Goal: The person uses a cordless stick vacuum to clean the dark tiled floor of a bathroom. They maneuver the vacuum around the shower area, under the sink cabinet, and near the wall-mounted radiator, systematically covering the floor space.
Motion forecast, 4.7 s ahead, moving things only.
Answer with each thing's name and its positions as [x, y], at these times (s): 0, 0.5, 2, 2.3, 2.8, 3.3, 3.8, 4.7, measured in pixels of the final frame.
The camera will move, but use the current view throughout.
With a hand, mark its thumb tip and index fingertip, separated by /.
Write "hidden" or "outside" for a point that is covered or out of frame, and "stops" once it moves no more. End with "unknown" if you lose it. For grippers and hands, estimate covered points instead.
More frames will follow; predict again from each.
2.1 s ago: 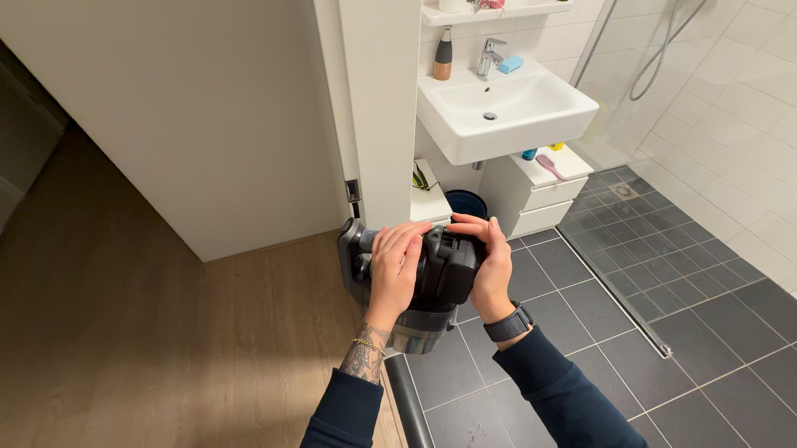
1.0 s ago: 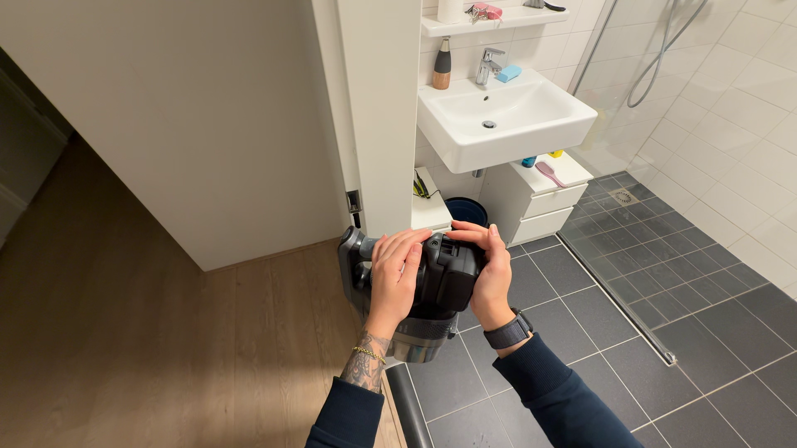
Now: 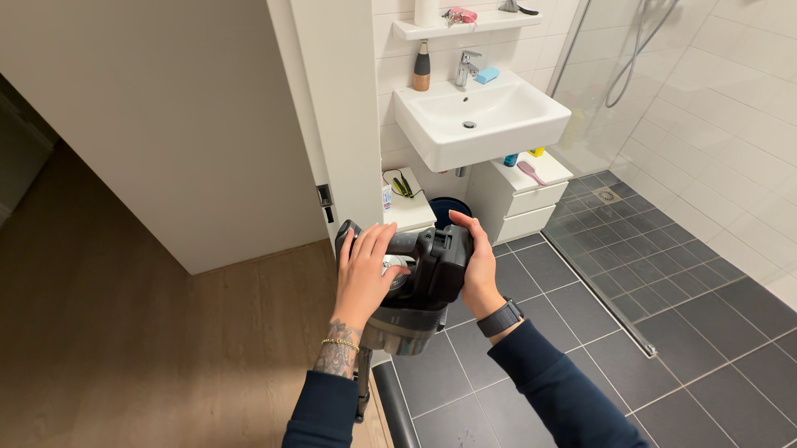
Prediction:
black cordless stick vacuum: [408, 285] [412, 287] [495, 320] [543, 338] [661, 358] [792, 421] outside [516, 424]
left hand: [404, 267]/[393, 227] [385, 256]/[397, 230] [490, 278]/[510, 257] [549, 294]/[570, 280] [674, 308]/[703, 294] outside outside [555, 424]/[575, 442]
right hand: [475, 219]/[451, 212] [436, 251]/[434, 234] [515, 294]/[512, 263] [567, 316]/[566, 285] [688, 329]/[694, 299] outside outside [535, 445]/outside

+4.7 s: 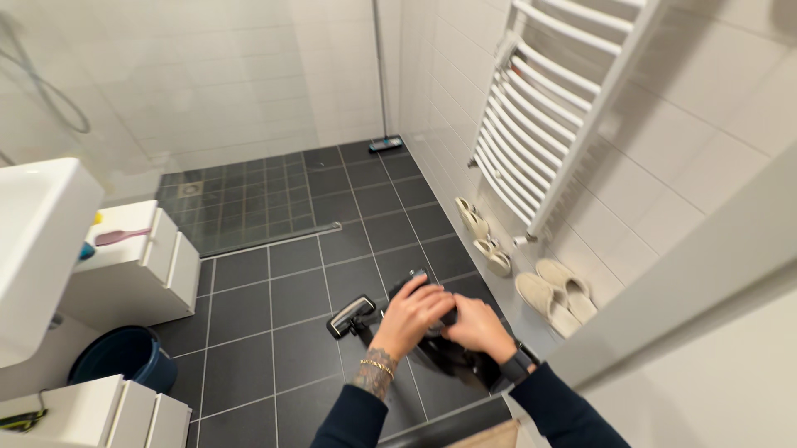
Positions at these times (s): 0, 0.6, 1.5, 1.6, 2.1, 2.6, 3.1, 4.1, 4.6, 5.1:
black cordless stick vacuum: [432, 341] [473, 350] [455, 345] [452, 343] [442, 342] [434, 371] [436, 353] [451, 371] [459, 394] [469, 392]
left hand: [437, 310]/[450, 300] [457, 330]/[472, 302] [297, 414]/[325, 363] [288, 429]/[316, 370] [266, 445]/[301, 376] outside/[295, 389] outside/[307, 388] outside/[334, 402] outside/[339, 421] outside/[349, 419]
right hand: [444, 331]/[447, 305] [462, 324]/[462, 327] [510, 307]/[477, 347] [516, 304]/[472, 343] [509, 299]/[461, 339] [498, 331]/[452, 370] [494, 311]/[454, 352] [474, 352]/[471, 395] [479, 383]/[482, 422] [493, 376]/[496, 417]

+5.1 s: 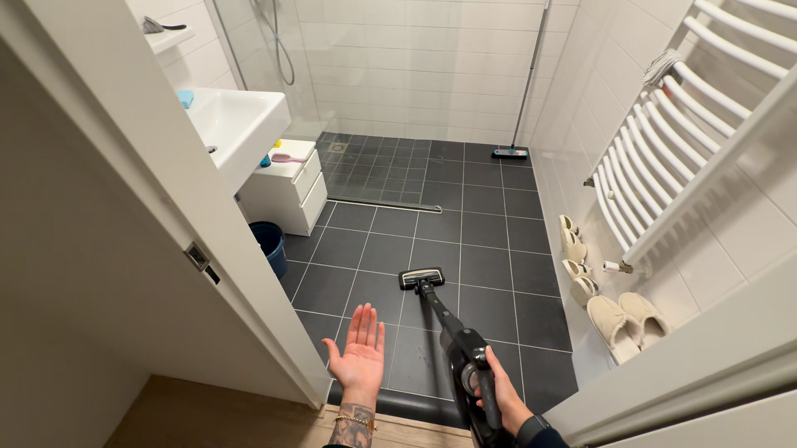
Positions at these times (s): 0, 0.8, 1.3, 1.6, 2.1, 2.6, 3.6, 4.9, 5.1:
black cordless stick vacuum: [463, 352] [454, 335] [455, 335] [454, 336] [453, 343] [453, 347] [447, 348] [429, 318] [435, 305]
left hand: [321, 337]/[360, 308] [304, 347]/[345, 316] [309, 343]/[350, 314] [311, 345]/[352, 316] [314, 349]/[354, 322] [316, 352]/[355, 326] [311, 356]/[351, 330] [304, 320]/[342, 301] [311, 307]/[346, 289]
right hand: [490, 349]/[479, 383] [476, 329]/[463, 351] [475, 331]/[461, 358] [475, 334]/[461, 363] [475, 345]/[459, 371] [474, 354]/[459, 377] [470, 354]/[454, 376] [445, 325]/[432, 346] [451, 309]/[438, 329]

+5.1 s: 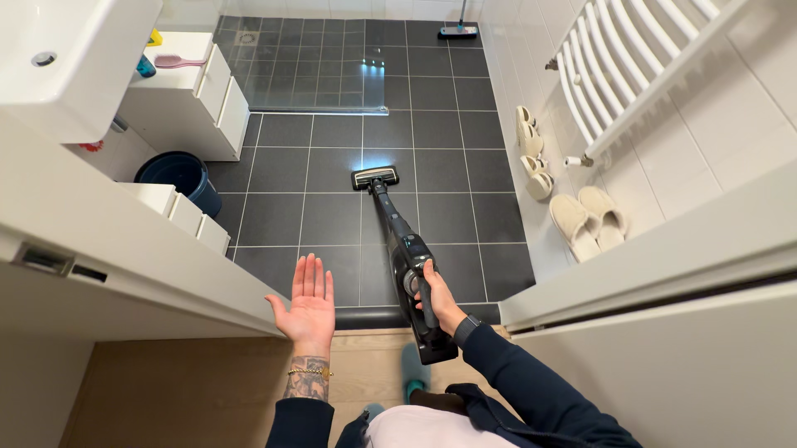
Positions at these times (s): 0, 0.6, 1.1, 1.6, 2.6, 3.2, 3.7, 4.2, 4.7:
black cordless stick vacuum: [411, 256] [402, 216] [355, 186] [348, 161] [412, 88] [426, 52] [431, 30] [439, 8] [432, 1]
left hand: [262, 293]/[302, 259] [262, 245]/[298, 215] [230, 183]/[269, 165] [255, 146]/[290, 139] [410, 106]/[412, 110] [430, 79]/[431, 76] [435, 52]/[436, 47] [450, 29]/[448, 24] [441, 21]/[439, 17]
right hand: [430, 261]/[417, 280] [419, 218]/[406, 238] [387, 194]/[361, 208] [389, 174]/[359, 181] [424, 86]/[411, 103] [424, 43]/[425, 62] [428, 28]/[432, 38] [443, 11]/[444, 17] [437, 4]/[436, 9]

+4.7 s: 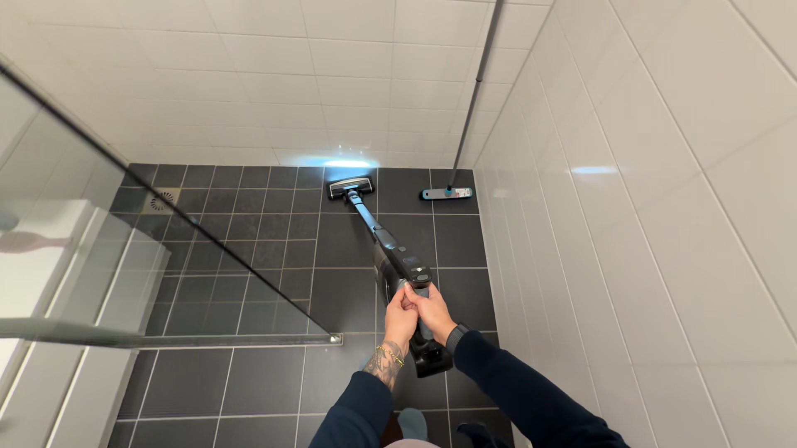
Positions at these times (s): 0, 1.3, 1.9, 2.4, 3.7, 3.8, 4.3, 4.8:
black cordless stick vacuum: [401, 263] [398, 290] [392, 384] outside [410, 257] [412, 252] [414, 234] [413, 260]
left hand: [418, 301]/[416, 285] [421, 333]/[418, 314] [410, 443]/[409, 402] outside [413, 300]/[415, 280] [413, 297]/[415, 275] [414, 277]/[415, 258] [417, 310]/[417, 285]
right hand: [408, 286]/[407, 284] [409, 317]/[409, 316] [399, 413]/[402, 407] outside [410, 280]/[414, 279] [411, 274]/[414, 277] [411, 255]/[418, 256] [410, 286]/[417, 287]

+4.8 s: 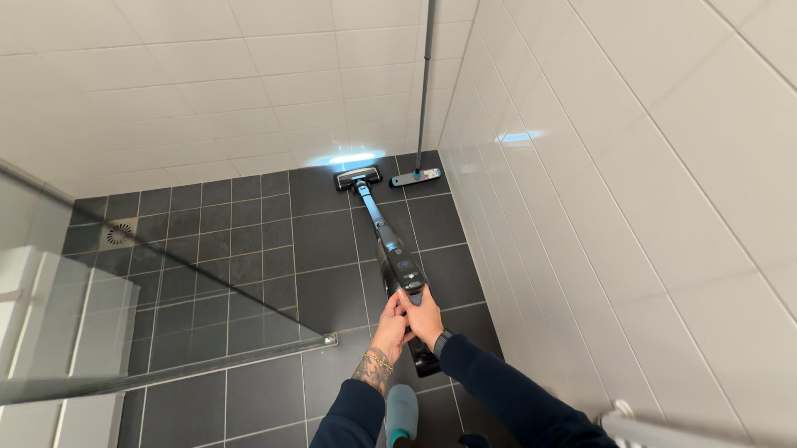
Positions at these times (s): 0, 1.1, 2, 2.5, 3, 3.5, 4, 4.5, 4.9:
black cordless stick vacuum: [398, 265] outside outside outside outside [410, 407] [442, 410] outside outside
left hand: [411, 315]/[406, 290] outside outside outside outside outside/[415, 424] outside/[441, 421] outside outside
right hand: [400, 293]/[407, 292] outside outside outside outside outside/[420, 421] outside/[452, 422] outside outside

